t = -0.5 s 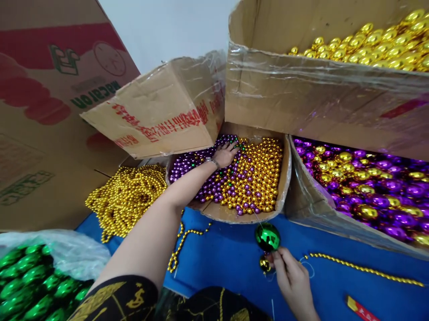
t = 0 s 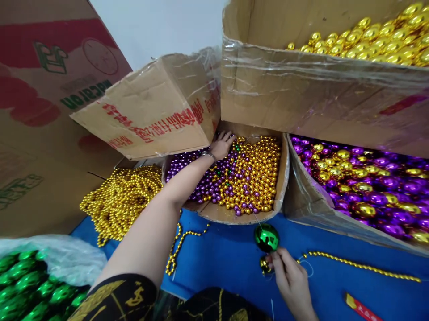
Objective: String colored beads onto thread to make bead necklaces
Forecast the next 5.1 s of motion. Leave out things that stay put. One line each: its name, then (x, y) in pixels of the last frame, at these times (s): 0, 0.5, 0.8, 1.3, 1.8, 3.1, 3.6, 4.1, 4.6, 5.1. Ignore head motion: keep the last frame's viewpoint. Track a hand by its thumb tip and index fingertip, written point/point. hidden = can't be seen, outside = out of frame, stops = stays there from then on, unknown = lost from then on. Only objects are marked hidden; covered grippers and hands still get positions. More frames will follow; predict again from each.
large green bead: (266, 237) (270, 237) (269, 239) (270, 247) (271, 253) (267, 258) (265, 261) (264, 264) stops
long needle with thread: (260, 225) (263, 222) (263, 226) (261, 230) (262, 234) (256, 236) (255, 238) (254, 240) (256, 241) (258, 240)
medium gold bead: (266, 264) (268, 263) (265, 266) (267, 273) (269, 280) (267, 286) (264, 287) stops
left hand: (227, 148)/(234, 138) (229, 148)/(229, 140) (248, 172)/(244, 156) (253, 173)/(253, 171) (250, 191)/(253, 190) (213, 189)/(217, 185) (262, 211)/(262, 207) (255, 200)/(261, 202) (252, 210)/(254, 210) (257, 206)/(260, 205)
right hand: (273, 256)/(268, 260) (276, 254)/(270, 257) (275, 257)/(270, 262) (277, 266)/(272, 273) (279, 275)/(273, 279) (275, 280)/(270, 286) (274, 284)/(268, 291) stops

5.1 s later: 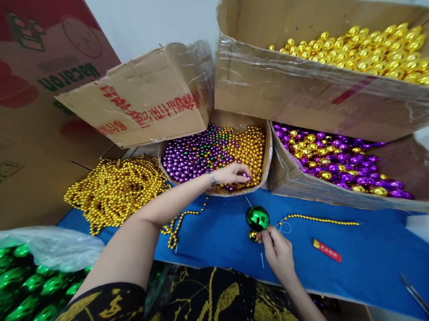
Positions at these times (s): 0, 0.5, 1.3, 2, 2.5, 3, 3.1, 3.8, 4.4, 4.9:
large green bead: (257, 218) (255, 217) (256, 217) (257, 217) (258, 216) (259, 212) (260, 212) (253, 207) (255, 209) (264, 219)
long needle with thread: (249, 203) (247, 202) (248, 203) (249, 201) (250, 202) (251, 198) (252, 199) (244, 194) (261, 219) (271, 202)
medium gold bead: (253, 235) (253, 235) (254, 234) (255, 235) (255, 236) (256, 234) (257, 235) (256, 235) (258, 235) (269, 230)
small gold bead: hidden hidden hidden hidden hidden hidden hidden (236, 180) (246, 195) (267, 206)
left hand: (247, 180)/(250, 178) (234, 186)/(235, 188) (229, 189)/(235, 190) (236, 183)/(239, 185) (199, 160)/(199, 154) (229, 175)/(229, 177) (229, 175)/(230, 177) (237, 178)/(236, 178) (250, 198)/(246, 191) (273, 202)/(273, 202)
right hand: (263, 231)/(259, 238) (260, 230)/(257, 237) (262, 229)/(259, 236) (264, 230)/(260, 237) (264, 228)/(260, 235) (265, 227)/(261, 229) (265, 227)/(260, 228) (262, 223)/(257, 223) (263, 223)/(258, 222) (273, 217)/(267, 207)

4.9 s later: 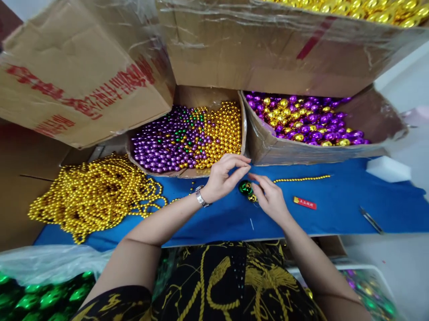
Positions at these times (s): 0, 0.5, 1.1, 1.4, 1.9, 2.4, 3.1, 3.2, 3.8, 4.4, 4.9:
large green bead: (245, 188) (266, 191) (255, 185) (250, 183) hidden hidden hidden hidden (240, 181) stops
long needle with thread: (249, 171) (277, 144) outside outside (365, 170) (390, 176) outside (414, 189) (365, 179) (374, 175) (353, 174)
medium gold bead: (252, 197) (248, 176) stops
small gold bead: (247, 176) (267, 181) (257, 185) (252, 187) (239, 203) (246, 194) stops
left hand: (248, 169)/(249, 170) (270, 190)/(274, 175) (260, 186)/(267, 176) (257, 193)/(259, 174) (236, 208)/(247, 200) (245, 200)/(249, 189) (267, 183)/(283, 179) (279, 166)/(293, 161) (278, 127)/(277, 124) (317, 138)/(315, 134) (300, 140)/(317, 135)
right hand: (254, 185)/(248, 177) (276, 169)/(268, 172) (428, 182)/(411, 182) outside (327, 198)/(316, 196) (353, 203)/(343, 199) (363, 203)/(347, 198) (356, 203)/(340, 198) (339, 198)/(329, 192) (336, 196)/(323, 191) (326, 196)/(315, 190)

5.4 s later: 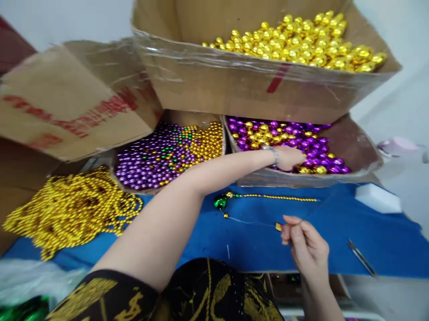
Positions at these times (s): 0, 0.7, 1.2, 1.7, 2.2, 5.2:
large purple bead: hidden (213, 168) (150, 220) (156, 231) (164, 234) hidden
left hand: (292, 167)/(296, 167) (210, 171)/(219, 157) (144, 216)/(155, 207) (145, 228)/(160, 216) (159, 235)/(171, 225) unknown
right hand: (291, 228)/(281, 219) (241, 234)/(239, 220) (206, 243)/(201, 235) (206, 236)/(201, 228) (200, 233)/(198, 229) unknown

